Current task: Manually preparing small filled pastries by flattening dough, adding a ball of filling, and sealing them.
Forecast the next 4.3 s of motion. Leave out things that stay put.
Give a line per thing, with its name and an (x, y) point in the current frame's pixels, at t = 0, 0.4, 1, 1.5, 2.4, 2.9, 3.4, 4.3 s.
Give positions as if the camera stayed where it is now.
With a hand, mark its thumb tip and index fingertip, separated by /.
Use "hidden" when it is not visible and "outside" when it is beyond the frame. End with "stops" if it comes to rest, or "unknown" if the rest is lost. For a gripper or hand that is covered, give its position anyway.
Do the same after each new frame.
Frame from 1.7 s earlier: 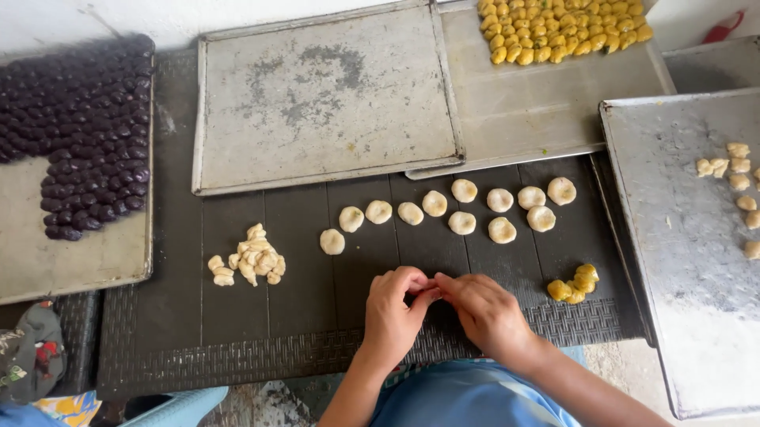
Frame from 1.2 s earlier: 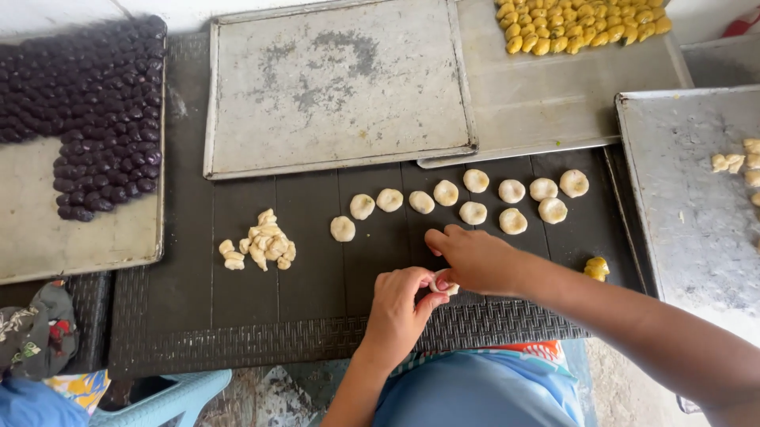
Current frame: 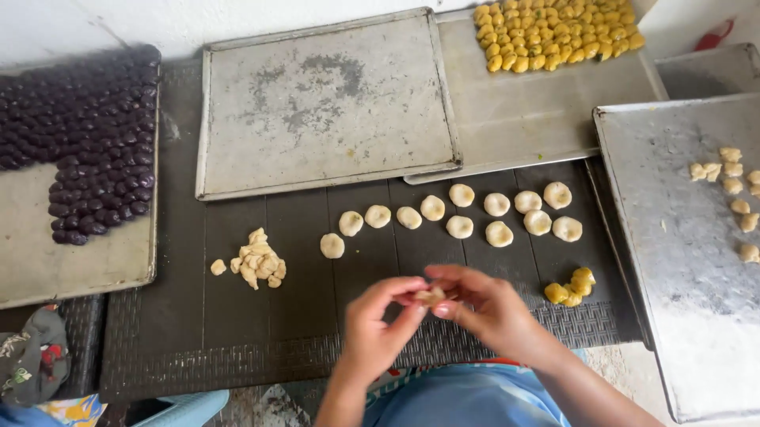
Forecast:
pale pastry dough piece: (430, 295) (463, 279) (434, 284) (432, 286) (428, 290) (432, 296) (439, 287) (431, 289)
yellow filling ball: (581, 286) (581, 286) (581, 286) (581, 286) (561, 263) (435, 297) hidden hidden
left hand: (423, 303)/(421, 284) (381, 285)/(391, 268) (399, 290)/(407, 283) (439, 324)/(425, 284) (447, 336)/(440, 290) (419, 292)/(427, 294) (430, 297)/(430, 279) (431, 285)/(424, 285)
right hand: (437, 309)/(429, 270) (456, 291)/(443, 267) (432, 287)/(432, 273) (433, 321)/(426, 281) (559, 273)/(559, 249) (456, 297)/(436, 299) (443, 292)/(433, 276) (446, 286)/(436, 272)

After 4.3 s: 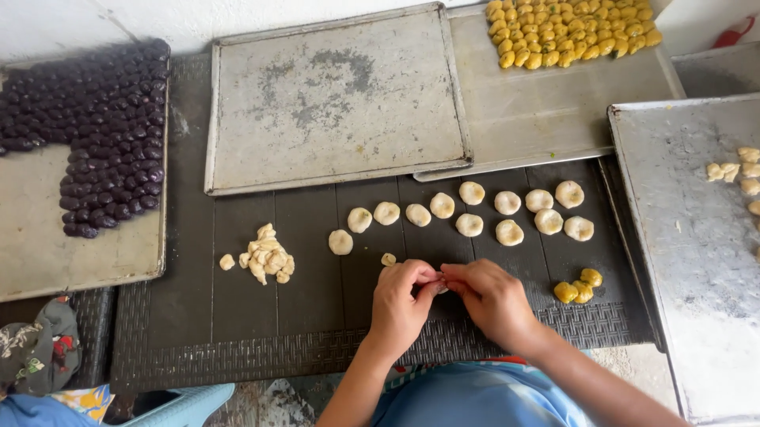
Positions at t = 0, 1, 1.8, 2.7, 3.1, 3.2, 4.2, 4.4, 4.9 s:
pale pastry dough piece: (439, 285) hidden (349, 214) (336, 208) stops
pale pastry dough piece: (388, 259) hidden (446, 280) (455, 279) (454, 280) (455, 280) (469, 274) (456, 280) (444, 284)
yellow filling ball: (590, 278) (590, 278) (590, 278) (603, 277) (472, 276) (471, 277) (464, 283) (463, 285) hidden
left hand: (441, 281)/(433, 281) (372, 279)/(379, 269) (361, 238)/(364, 229) (459, 314)/(458, 280) (445, 276)/(442, 263) (441, 277)/(444, 278) (463, 281)/(461, 267) (448, 286)/(446, 275) (444, 289)/(440, 282)
right hand: (456, 282)/(446, 268) (391, 267)/(392, 270) (443, 281)/(446, 276) (604, 287)/(593, 269) (464, 283)/(463, 265) (462, 298)/(454, 288) (464, 270)/(458, 270) (458, 299)/(445, 272) (454, 285)/(448, 273)

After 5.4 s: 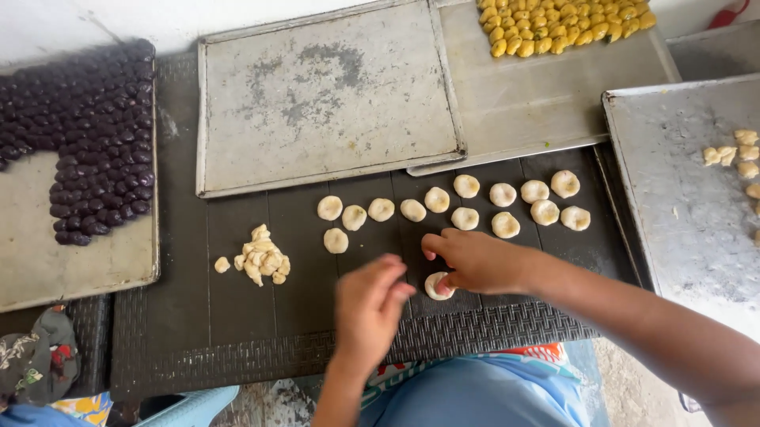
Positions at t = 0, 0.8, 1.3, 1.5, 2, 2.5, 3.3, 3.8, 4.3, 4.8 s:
pale pastry dough piece: (439, 286) (392, 230) stops
pale pastry dough piece: (222, 264) (237, 257) (452, 263) (449, 271) (427, 291) (455, 280) (450, 250) stops
pale pastry dough piece: hidden hidden hidden hidden hidden hidden (382, 277) (431, 288) (444, 294) (472, 273)
left hand: (408, 280)/(404, 269) (243, 264)/(237, 259) (399, 283)/(397, 270) (405, 294)/(392, 286) (431, 295)/(431, 286) (288, 279)/(284, 261) (382, 282)/(382, 277) (423, 298)/(428, 284) (286, 267)/(279, 253) (344, 279)/(336, 257)
right hand: (439, 291)/(431, 263) (415, 275)/(409, 263) (451, 274)/(443, 254) (451, 278)/(447, 262) (438, 284)/(428, 277) (451, 283)/(449, 284) (426, 287)/(418, 260) (436, 291)/(426, 274) (423, 310)/(430, 308) (460, 287)/(452, 271)

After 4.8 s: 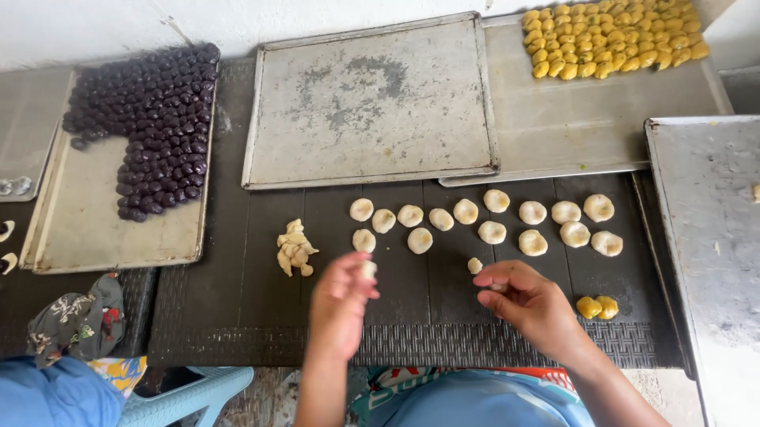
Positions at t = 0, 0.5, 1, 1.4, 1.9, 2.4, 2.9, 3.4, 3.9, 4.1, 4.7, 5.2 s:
pale pastry dough piece: (475, 266) (475, 266) (475, 266) (475, 266) (475, 266) (475, 266) (475, 266) (475, 266) (475, 266) (475, 266) (462, 274) (452, 281)
pale pastry dough piece: (496, 287) (485, 286) (455, 300) (452, 298) (453, 297) (459, 303) (461, 307) (459, 304) (456, 300) (455, 307) (462, 308) (345, 215)
oblong pale dough piece: (368, 270) (373, 263) (378, 256) stops
yellow filling ball: (607, 307) (607, 307) (607, 307) (592, 295) (574, 280) (462, 304) hidden hidden hidden hidden hidden hidden
left hand: (372, 279)/(366, 257) (401, 286)/(403, 264) (465, 328)/(455, 290) (475, 343)/(461, 288) (468, 345)/(461, 296) (449, 305)/(452, 305) (457, 313)/(456, 295) (456, 307)/(453, 301) (457, 310)/(452, 305) (461, 322)/(439, 294) (454, 311)/(448, 306) (397, 264)/(404, 250)
right hand: (484, 299)/(477, 283) (489, 296)/(478, 279) (458, 329)/(457, 288) (617, 320)/(587, 280) (565, 297)/(566, 270) (469, 307)/(465, 273) (473, 310)/(462, 296) (464, 320)/(452, 303) (465, 305)/(461, 296) (450, 306)/(457, 278) (466, 277)/(458, 246) (450, 281)/(447, 272)

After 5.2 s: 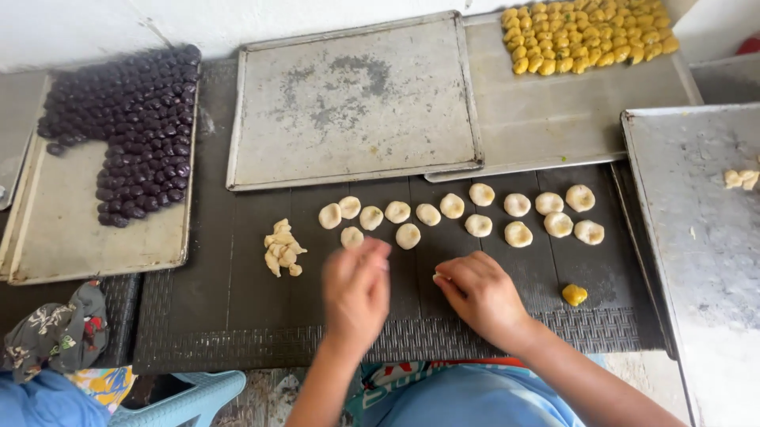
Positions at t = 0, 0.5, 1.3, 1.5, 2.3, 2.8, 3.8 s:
pale pastry dough piece: (437, 278) (446, 282) (444, 293) (449, 293) (443, 279) (451, 274) (439, 257)
yellow filling ball: (575, 294) (575, 294) (448, 294) hidden hidden hidden hidden
left hand: (383, 263)/(389, 249) (460, 324)/(454, 277) (437, 297)/(441, 291) (439, 296)/(443, 282) (441, 290)/(436, 281) (443, 286)/(446, 266) (370, 260)/(374, 255)
right hand: (436, 278)/(432, 270) (482, 289)/(479, 259) (462, 292)/(449, 277) (454, 295)/(450, 288) (447, 301)/(435, 279) (454, 282)/(454, 271) (442, 259)/(443, 258)

